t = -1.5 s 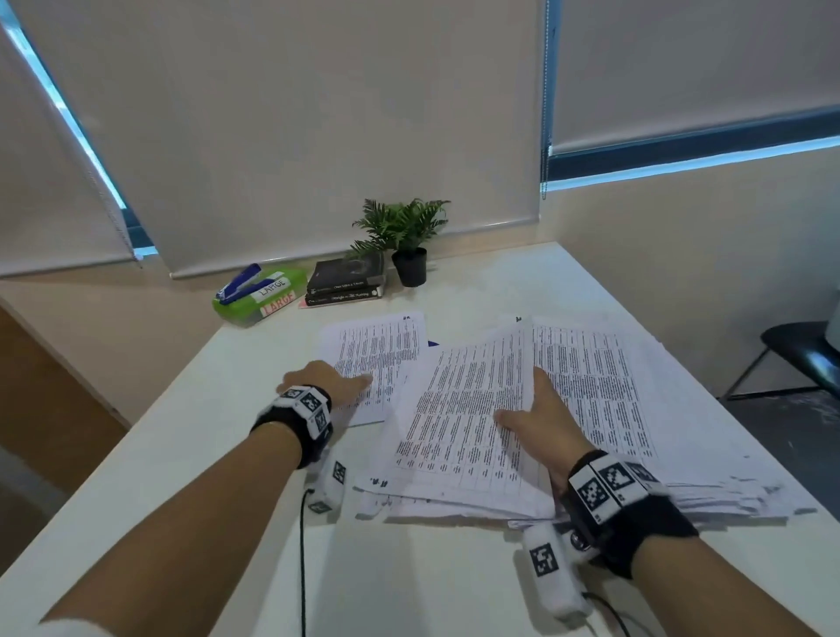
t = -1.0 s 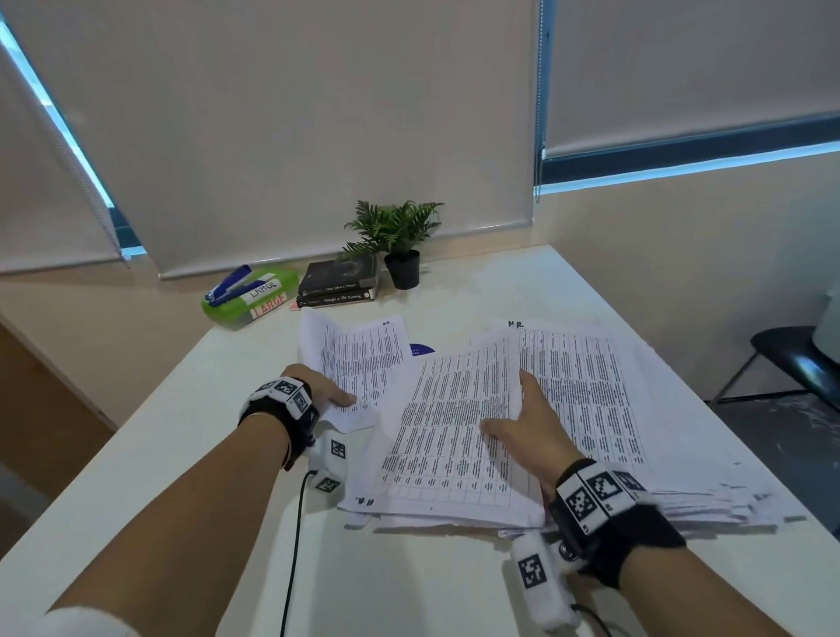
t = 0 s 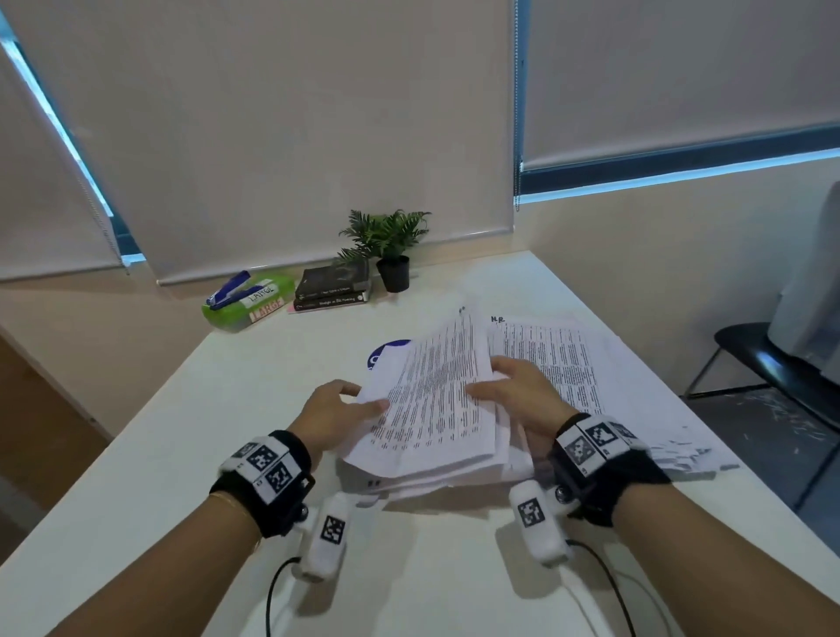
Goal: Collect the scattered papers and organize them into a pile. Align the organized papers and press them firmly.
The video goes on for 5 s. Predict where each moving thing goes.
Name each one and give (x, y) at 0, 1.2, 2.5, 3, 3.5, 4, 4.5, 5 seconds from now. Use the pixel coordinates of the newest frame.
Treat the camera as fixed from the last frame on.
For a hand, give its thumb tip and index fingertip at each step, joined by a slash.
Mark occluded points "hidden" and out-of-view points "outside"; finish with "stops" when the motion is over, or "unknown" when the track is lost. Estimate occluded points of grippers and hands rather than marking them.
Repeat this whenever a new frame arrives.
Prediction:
stack of printed papers: (436, 405) (509, 401) (349, 342) (364, 350) (357, 366) (341, 372) (344, 375) (345, 379)
left hand: (390, 398)/(369, 397) (463, 401)/(439, 412) (310, 360)/(298, 334) (311, 338)/(249, 299) (298, 314)/(229, 287) (284, 314)/(148, 219) (283, 311)/(240, 239) (279, 304)/(200, 227)
right hand: (467, 390)/(465, 371) (558, 388)/(589, 400) (382, 357)/(425, 290) (406, 352)/(452, 299) (391, 345)/(447, 268) (382, 315)/(446, 213) (394, 246)/(397, 191) (401, 294)/(443, 235)

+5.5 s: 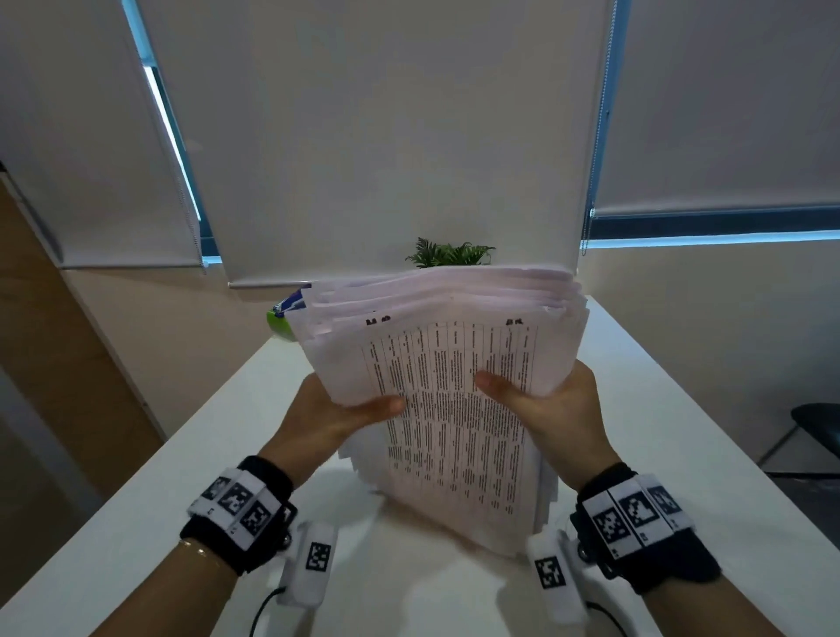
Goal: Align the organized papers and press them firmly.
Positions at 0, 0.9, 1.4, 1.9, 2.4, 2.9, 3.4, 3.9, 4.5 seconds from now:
stack of printed papers: (446, 401) (438, 386) (436, 390) (433, 396) (439, 397) (441, 419) (442, 355) (438, 361) (445, 385)
left hand: (398, 400)/(390, 359) (403, 352)/(323, 295) (394, 323)/(372, 261) (374, 348)/(342, 298) (391, 352)/(352, 313) (389, 346)/(353, 315) (403, 348)/(390, 328) (406, 388)/(396, 371) (411, 326)/(381, 255)
right hand: (487, 381)/(497, 349) (463, 361)/(525, 287) (486, 300)/(498, 270) (483, 359)/(500, 313) (473, 386)/(489, 336) (470, 362)/(478, 334) (482, 311)/(498, 286) (463, 377)/(467, 354) (483, 297)/(497, 256)

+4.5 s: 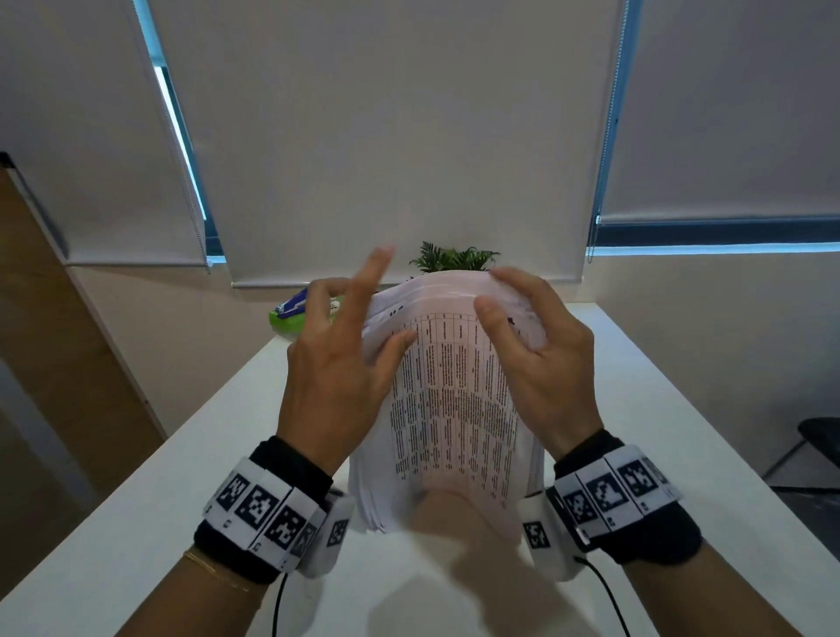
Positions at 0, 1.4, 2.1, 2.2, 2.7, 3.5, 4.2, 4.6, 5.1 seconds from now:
stack of printed papers: (446, 394) (455, 362) (449, 414) (445, 415) (451, 409) (457, 428) stops
left hand: (413, 333)/(384, 260) (382, 382)/(391, 357) (388, 403)/(375, 376) (394, 403)/(381, 374) (391, 375)/(364, 344) (396, 393)/(380, 333) (394, 391)/(381, 336) (394, 406)/(371, 353) (399, 401)/(367, 355)
right hand: (487, 305)/(502, 264) (555, 320)/(602, 310) (498, 425)/(506, 391) (491, 423)/(502, 387) (509, 390)/(527, 359) (521, 377)/(536, 348) (524, 371)/(529, 349) (511, 404)/(551, 359) (509, 403)/(537, 358)

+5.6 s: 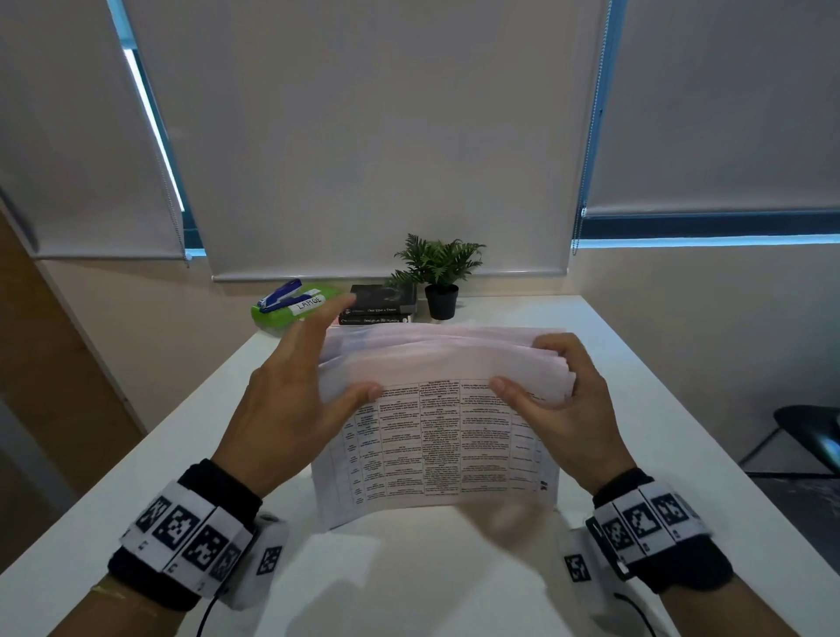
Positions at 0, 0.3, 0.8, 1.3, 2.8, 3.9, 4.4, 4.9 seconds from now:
stack of printed papers: (441, 418) (439, 423) (435, 427) (436, 419) (431, 369) (432, 404) (428, 401) (431, 387)
left hand: (381, 391)/(354, 317) (383, 380)/(354, 308) (358, 400)/(339, 351) (376, 451)/(375, 416) (391, 354)/(385, 340) (398, 326)/(398, 282) (391, 374)/(390, 341) (402, 375)/(394, 357)
right hand: (496, 390)/(524, 352) (496, 380)/(519, 341) (496, 417)/(503, 357) (490, 422)/(493, 389) (467, 364)/(474, 340) (475, 312)/(480, 280) (485, 277)/(520, 233) (454, 367)/(458, 350)

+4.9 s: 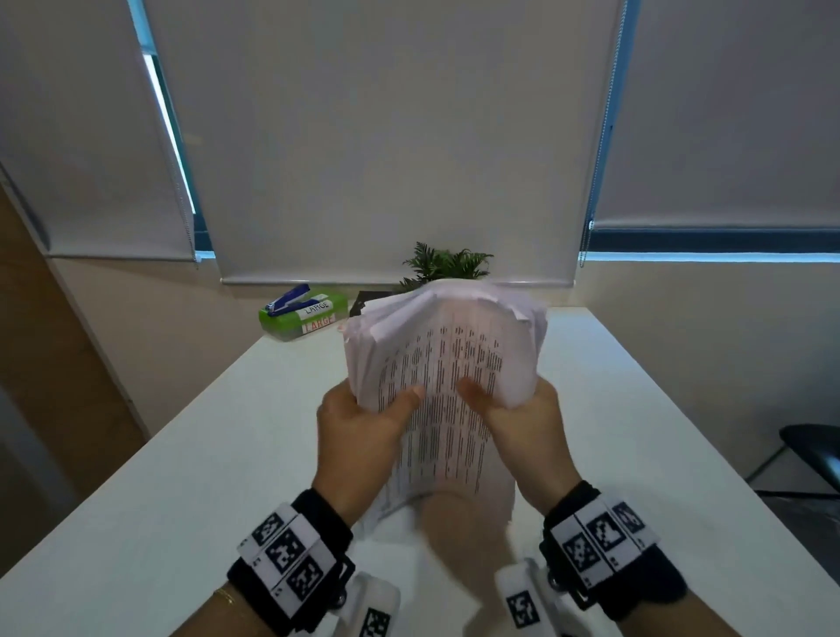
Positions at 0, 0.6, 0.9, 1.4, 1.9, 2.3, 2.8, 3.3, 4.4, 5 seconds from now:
stack of printed papers: (444, 397) (448, 403) (443, 407) (440, 406) (441, 412) (441, 414) (433, 423) (425, 411) (441, 391) (439, 407)
left hand: (415, 384)/(408, 366) (419, 360)/(368, 300) (404, 323)/(391, 278) (396, 331)/(376, 311) (387, 317)/(345, 269) (371, 359)/(363, 349) (364, 384)/(361, 383) (374, 390)/(353, 384) (362, 418)/(362, 417) (426, 373)/(413, 354)
right hand: (467, 378)/(471, 360) (485, 366)/(507, 328) (480, 333)/(501, 294) (473, 367)/(479, 337) (475, 360)/(476, 329) (492, 374)/(508, 350) (484, 443)/(504, 398) (490, 414)/(508, 389) (520, 400)/(587, 330) (451, 390)/(472, 390)

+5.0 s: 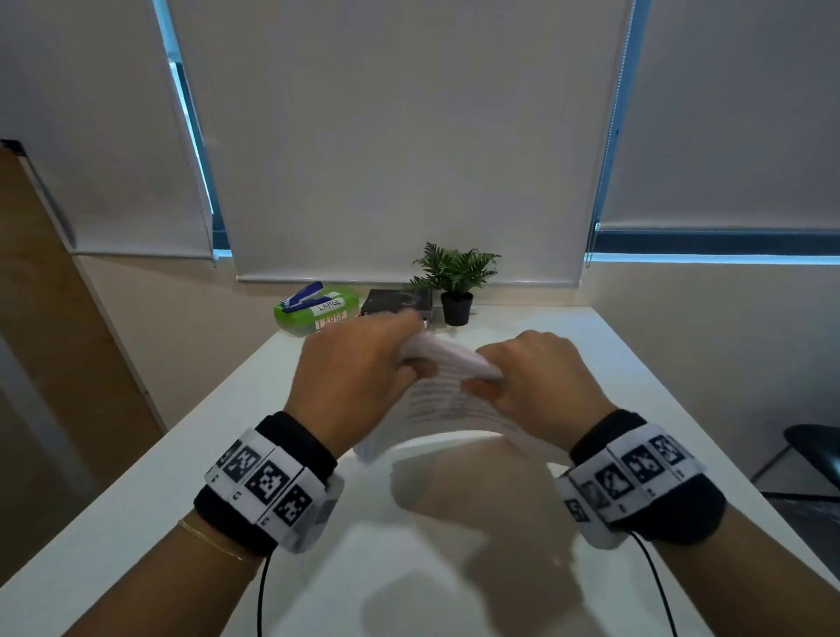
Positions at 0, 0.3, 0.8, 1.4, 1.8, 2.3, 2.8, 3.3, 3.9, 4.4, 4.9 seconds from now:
stack of printed papers: (449, 391) (464, 347) (446, 365) (446, 392) (451, 393) (451, 378) (448, 386) (449, 386) (447, 388) (448, 389) (444, 393)
left hand: (438, 359)/(426, 342) (384, 321)/(352, 302) (412, 366)/(407, 353) (415, 320)/(364, 245) (419, 324)/(406, 276) (422, 335)/(416, 330) (421, 377)/(413, 362) (411, 364)/(394, 343) (408, 313)/(380, 272) (410, 327)/(392, 303) (402, 350)/(398, 345)
right hand: (460, 376)/(479, 377) (500, 334)/(499, 316) (474, 365)/(500, 336) (480, 330)/(538, 258) (482, 316)/(500, 291) (482, 349)/(483, 337) (469, 397)/(473, 374) (493, 357)/(509, 337) (497, 309)/(513, 290) (479, 329)/(515, 296) (469, 383)/(481, 354)

